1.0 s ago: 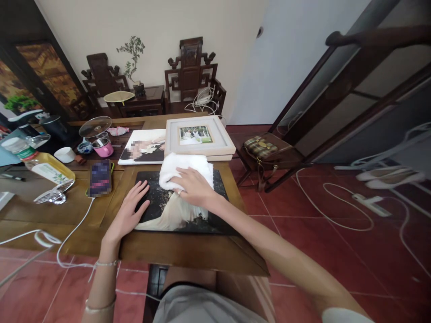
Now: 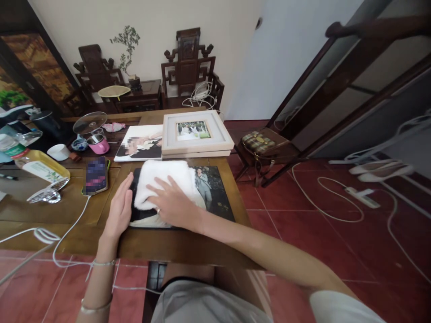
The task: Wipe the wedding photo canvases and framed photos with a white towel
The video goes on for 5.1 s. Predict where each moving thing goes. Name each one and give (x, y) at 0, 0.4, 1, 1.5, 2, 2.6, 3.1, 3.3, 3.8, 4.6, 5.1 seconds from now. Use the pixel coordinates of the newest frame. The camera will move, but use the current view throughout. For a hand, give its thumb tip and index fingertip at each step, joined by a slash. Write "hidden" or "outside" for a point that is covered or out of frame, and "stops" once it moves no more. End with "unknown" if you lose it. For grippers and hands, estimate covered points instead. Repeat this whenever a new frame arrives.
white folded towel: (167, 184) (170, 211) (152, 167) (206, 172) (208, 206) (207, 184) (208, 197) (208, 174) (222, 205) (211, 170) (220, 217)
left hand: (131, 190)/(134, 175) (135, 193)/(138, 179) (146, 200)/(145, 185) stops
right hand: (157, 207)/(147, 203) (174, 243)/(159, 241) (137, 176)/(130, 174) (203, 190)/(193, 190) (218, 233)/(204, 237) (208, 205)/(198, 207) (215, 221)/(206, 226) (206, 189)/(199, 190) (228, 236)/(220, 240) (210, 188)/(200, 189) (228, 246)/(213, 253)

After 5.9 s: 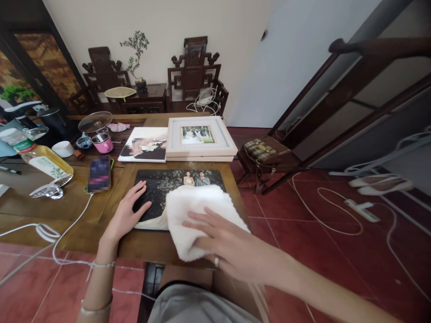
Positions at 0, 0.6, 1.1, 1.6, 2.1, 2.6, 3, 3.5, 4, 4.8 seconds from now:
white folded towel: (203, 218) (199, 176) (194, 206) (188, 181) (189, 197) (194, 182) (186, 207) (184, 189) (185, 185) (194, 195)
right hand: (211, 248)/(191, 250) (191, 193)/(182, 192) (198, 235)/(183, 234) (183, 203)/(171, 198) (189, 224)/(177, 221) (189, 203)/(178, 200) (189, 238)/(175, 236) (180, 215)/(168, 211) (182, 206)/(171, 201) (196, 218)/(183, 220)

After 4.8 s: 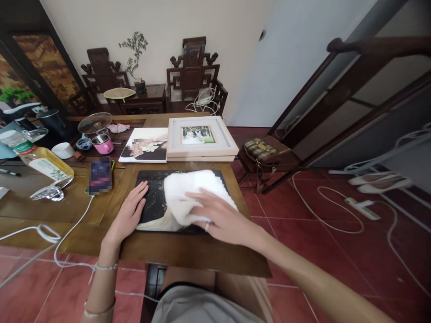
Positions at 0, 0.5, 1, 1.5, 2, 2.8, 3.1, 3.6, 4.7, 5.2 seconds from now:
white folded towel: (197, 196) (169, 196) (196, 196) (156, 171) (205, 173) (215, 179) (215, 176) (222, 208) (225, 196) (229, 188)
left hand: (146, 199)/(151, 186) (136, 195)/(141, 178) (146, 198)/(148, 183) (146, 199)/(150, 187) stops
right hand: (199, 218)/(185, 220) (159, 222)/(151, 220) (197, 219)/(184, 221) (139, 180)/(136, 180) (196, 183)/(190, 186) (210, 193)/(202, 195) (209, 193)/(201, 193) (222, 233)/(214, 234) (224, 218)/(216, 218) (222, 209)/(216, 208)

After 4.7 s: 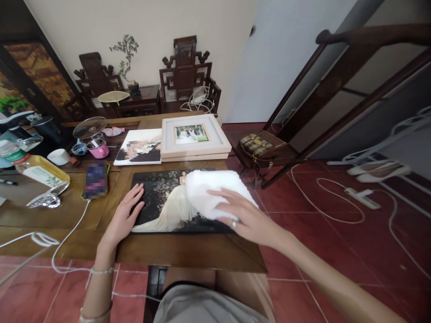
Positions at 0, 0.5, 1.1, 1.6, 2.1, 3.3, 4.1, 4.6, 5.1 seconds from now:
white folded towel: (218, 194) (222, 185) (218, 185) (220, 210) (210, 179) (207, 173) (197, 179) (198, 217) (196, 173)
right hand: (218, 216)/(211, 216) (216, 207)/(211, 207) (215, 205)/(210, 205) (219, 241)/(212, 242) (207, 197)/(199, 198) (199, 190)/(192, 190) (191, 196)/(183, 195) (197, 251)/(185, 248) (186, 189)/(180, 187)

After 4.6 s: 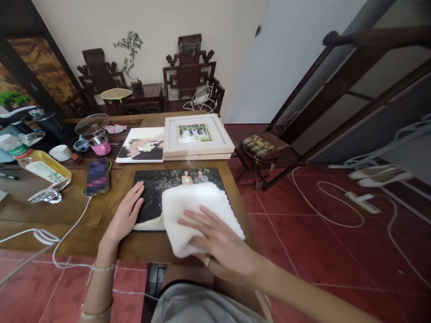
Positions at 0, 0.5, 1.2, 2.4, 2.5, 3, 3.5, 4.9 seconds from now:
white folded towel: (199, 216) (198, 172) (191, 187) (184, 173) (185, 183) (182, 194) (180, 192) (173, 209)
right hand: (198, 250)/(186, 247) (188, 188)/(182, 187) (187, 207)/(177, 206) (173, 189)/(169, 185) (176, 205)/(168, 200) (174, 219)/(165, 215) (169, 210)/(162, 205) (161, 238)/(155, 231)

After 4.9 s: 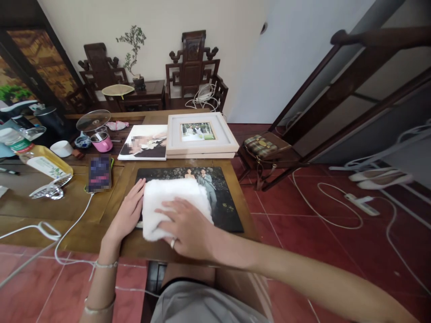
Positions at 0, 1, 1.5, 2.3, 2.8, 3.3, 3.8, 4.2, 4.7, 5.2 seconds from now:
white folded towel: (176, 207) (183, 206) (157, 169) (219, 172) (225, 210) (222, 169) (234, 227) (227, 175) (234, 201) (224, 187)
right hand: (164, 236)/(158, 229) (181, 235)/(169, 232) (140, 178)/(139, 181) (211, 183)/(207, 188) (226, 236)/(217, 238) (217, 180)/(211, 183) (239, 259)/(231, 264) (226, 182)/(226, 189) (231, 224)/(226, 229) (221, 206)/(214, 207)

